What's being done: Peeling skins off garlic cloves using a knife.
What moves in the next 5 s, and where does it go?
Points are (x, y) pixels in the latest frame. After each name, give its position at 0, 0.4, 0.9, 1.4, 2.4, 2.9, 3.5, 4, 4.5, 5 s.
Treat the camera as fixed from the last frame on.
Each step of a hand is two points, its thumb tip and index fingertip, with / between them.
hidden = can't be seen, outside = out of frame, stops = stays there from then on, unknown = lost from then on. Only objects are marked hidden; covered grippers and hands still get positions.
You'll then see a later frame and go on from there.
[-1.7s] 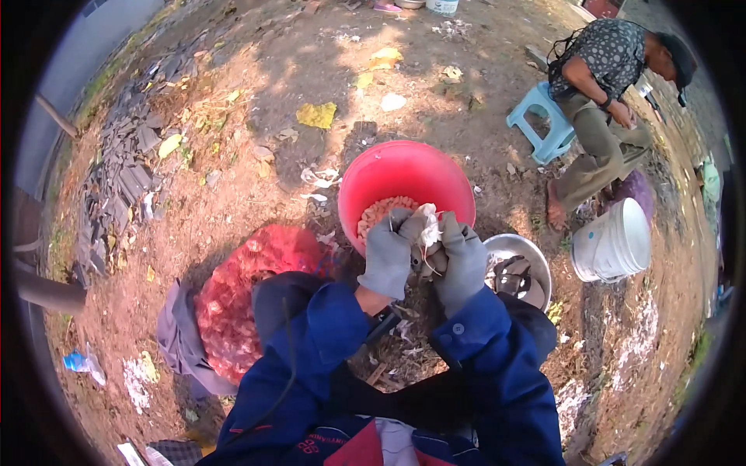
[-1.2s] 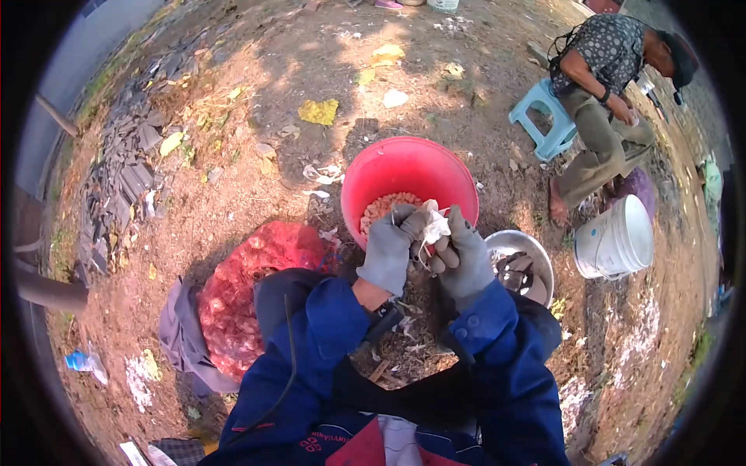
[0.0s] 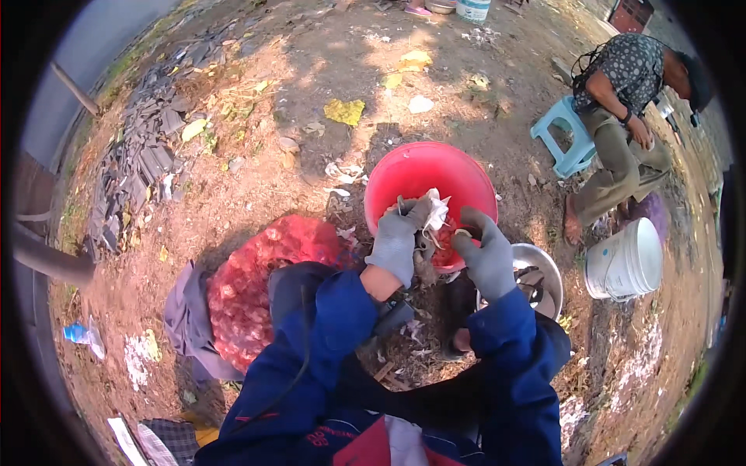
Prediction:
small paring knife: (403, 210) (409, 214) (415, 219) (421, 223) (428, 224) (404, 219) hidden hidden (459, 227) (465, 237)
garlic clove: (462, 234) (456, 220) (447, 222) (447, 223) (459, 231) (440, 241) (457, 242) (466, 233) (474, 230) (470, 242)
white papery garlic husk with stem: (435, 210) (447, 212) (445, 216) (439, 218) (451, 224) (425, 200) hidden hidden hidden hidden
left hand: (429, 203)/(434, 213) (449, 222)/(447, 211) (449, 221)/(438, 224) (442, 215)/(436, 226) (444, 218)/(437, 229) (415, 181)/(412, 194) (298, 148)/(304, 152) (372, 225)/(370, 238) (468, 237)/(470, 215) (470, 246)/(469, 229)
right hand: (460, 233)/(465, 218) (465, 222)/(452, 219) (459, 227)/(448, 230) (462, 221)/(453, 230) (471, 220)/(463, 230) (439, 243)/(440, 240) (466, 236)/(456, 230) (480, 229)/(465, 223) (491, 227)/(472, 223) (487, 230)/(468, 228)

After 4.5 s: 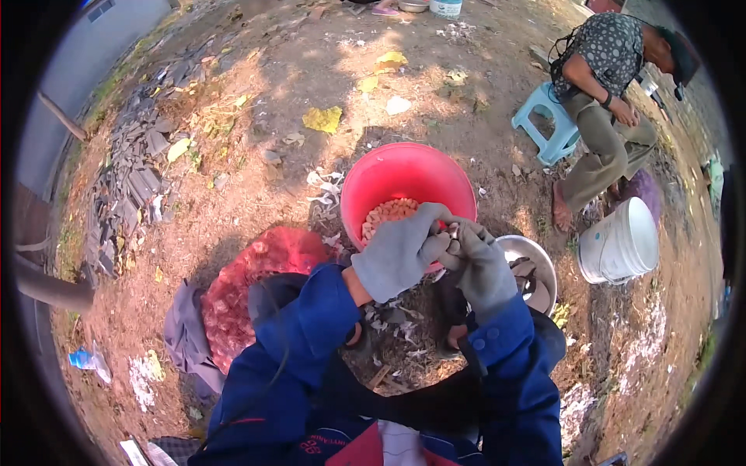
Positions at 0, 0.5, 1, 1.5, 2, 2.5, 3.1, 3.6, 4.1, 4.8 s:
small paring knife: (434, 228) (442, 237) (430, 221) (430, 222) (452, 241) (425, 221) (405, 212) (389, 195) (397, 191) (339, 199)
garlic clove: (451, 230) (449, 242) (449, 226) (453, 225) (466, 219) (447, 230) (439, 226) (421, 202) hidden hidden
left hand: (444, 238)/(445, 215) (448, 246)/(446, 229) (438, 221)/(440, 218) (438, 224)/(446, 224) (455, 248)/(456, 236) (442, 230)/(444, 222) (432, 214)/(432, 219) (413, 194)/(415, 201) (420, 186)/(426, 193) (368, 200)/(381, 193)
right hand: (469, 225)/(450, 223) (466, 228)/(447, 228) (459, 231)/(458, 225) (456, 231)/(451, 225) (470, 222)/(462, 226) (456, 236)/(448, 244) (453, 233)/(452, 241) (444, 284)/(436, 267) (427, 266)/(428, 252) (410, 272)/(405, 259)

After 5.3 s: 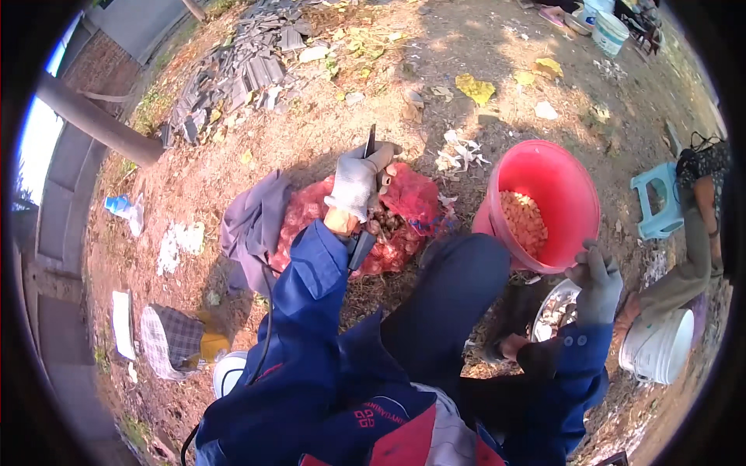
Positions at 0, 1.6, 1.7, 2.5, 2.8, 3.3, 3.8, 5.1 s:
small paring knife: (369, 144) (389, 200) (391, 194) (590, 199) (593, 203) (588, 213) (585, 233) (586, 232)
brownish garlic bulb: hidden (393, 202) (396, 198) (603, 230) (615, 240) (600, 244) stops
left hand: (389, 148)/(396, 152) (389, 210)/(387, 192) (393, 206)/(390, 186) (592, 229)/(609, 202) (604, 232)/(600, 225) (590, 226)/(591, 210) (581, 251)/(592, 226) (581, 245)/(595, 222)
right hand: (595, 249)/(588, 244) (561, 232)/(554, 228) (559, 232)/(553, 229) (608, 239)/(603, 216) (611, 248)/(619, 224) (589, 253)/(601, 228) (583, 254)/(597, 226) (598, 251)/(601, 226)

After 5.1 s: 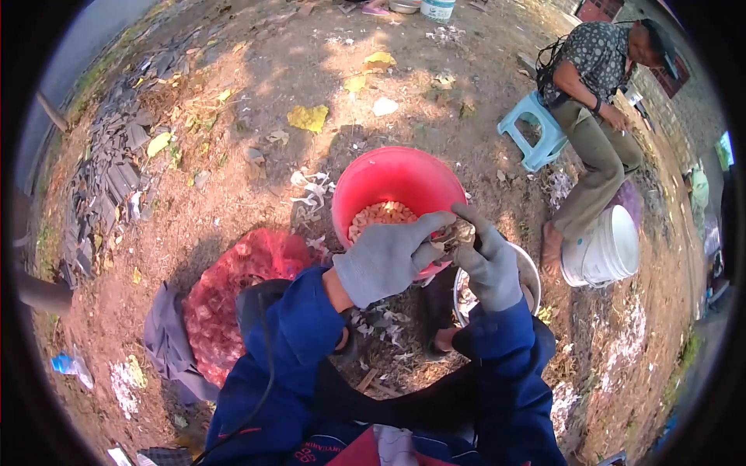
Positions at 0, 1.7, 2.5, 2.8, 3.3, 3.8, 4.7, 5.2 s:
small paring knife: (437, 235) hidden hidden hidden hidden (431, 233) (410, 232) hidden
brownish garlic bulb: (457, 235) (462, 264) (461, 265) (455, 264) (450, 261) (450, 258) (433, 250) (443, 254)
left hand: (437, 252)/(445, 219) (440, 273)/(446, 247) (442, 274)/(446, 250) (436, 275)/(442, 250) (436, 268)/(429, 249) (434, 235)/(442, 243) (432, 241)/(429, 232) (429, 240)/(423, 231)
right hand: (459, 248)/(457, 215) (468, 255)/(453, 242) (450, 288)/(454, 246) (450, 274)/(447, 245) (457, 241)/(444, 240) (467, 237)/(445, 232) (434, 260)/(429, 242) (436, 258)/(440, 248)

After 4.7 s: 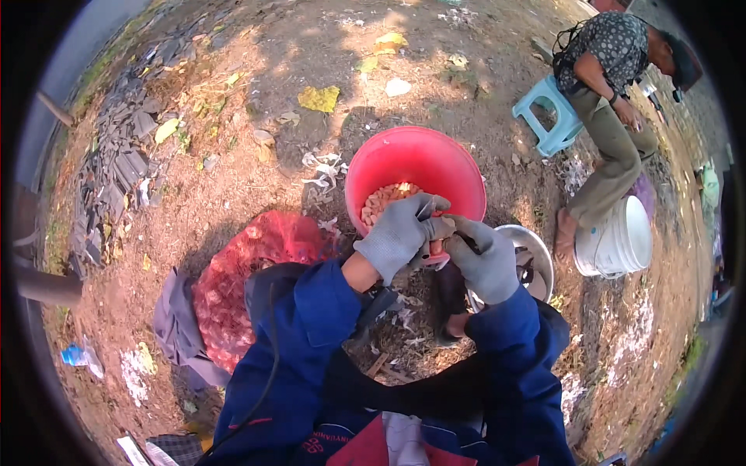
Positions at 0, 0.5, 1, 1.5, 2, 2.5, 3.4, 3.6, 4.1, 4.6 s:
small paring knife: (427, 213) hidden hidden hidden hidden (441, 225) (422, 222) (425, 223) (424, 223) (412, 217)
brownish garlic bulb: (450, 233) (460, 237) (456, 241) (456, 241) (455, 241) (457, 235) (455, 247) (458, 246) (459, 246) (445, 237)
left hand: (450, 223)/(446, 214) (447, 223)/(440, 213) (449, 248)/(451, 226) (449, 248)/(453, 228) (453, 244)/(453, 231) (443, 229)/(450, 227) (444, 236)/(447, 223) (448, 240)/(450, 228) (450, 237)/(450, 231) (438, 229)/(437, 223)
right hand: (451, 243)/(446, 225) (453, 241)/(457, 231) (458, 238)/(460, 225) (460, 240)/(461, 224) (460, 239)/(463, 227) (460, 234)/(462, 229) (463, 231)/(455, 243) (465, 230)/(457, 244) (466, 228)/(455, 240) (451, 238)/(448, 235)

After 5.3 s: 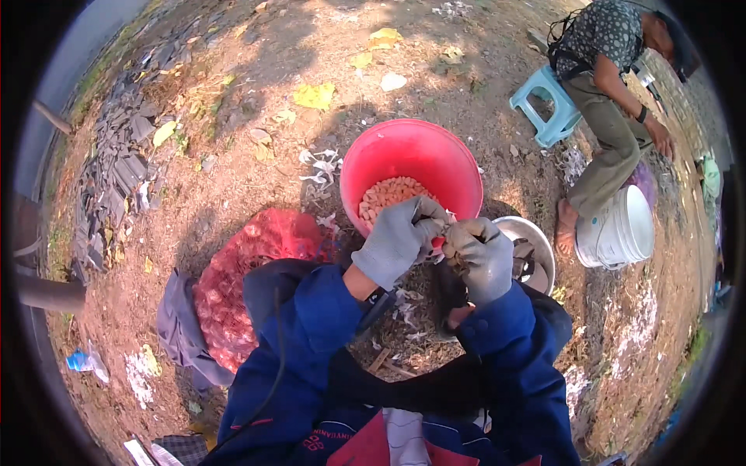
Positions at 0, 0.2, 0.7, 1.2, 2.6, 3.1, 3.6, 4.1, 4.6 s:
small paring knife: (417, 213) (411, 209) (420, 217) (404, 200) (452, 231) (433, 209) (419, 204) (405, 200) (410, 202)
brownish garlic bulb: (456, 245) (454, 244) (455, 235) (472, 233) (469, 236) (459, 215) (442, 217) (440, 223) (448, 213)
left hand: (438, 224)/(440, 223) (437, 222)/(442, 221) (440, 220)/(444, 219) (428, 203)/(438, 209) (464, 245)/(465, 219) (448, 218)/(448, 199) (446, 214)/(441, 207) (427, 201)/(427, 207) (436, 203)/(435, 210)
right hand: (459, 234)/(454, 235) (458, 230)/(451, 235) (456, 222)/(452, 235) (473, 215)/(468, 224) (489, 210)/(457, 206) (467, 220)/(459, 201) (453, 224)/(441, 208) (453, 226)/(439, 217) (447, 221)/(448, 211)

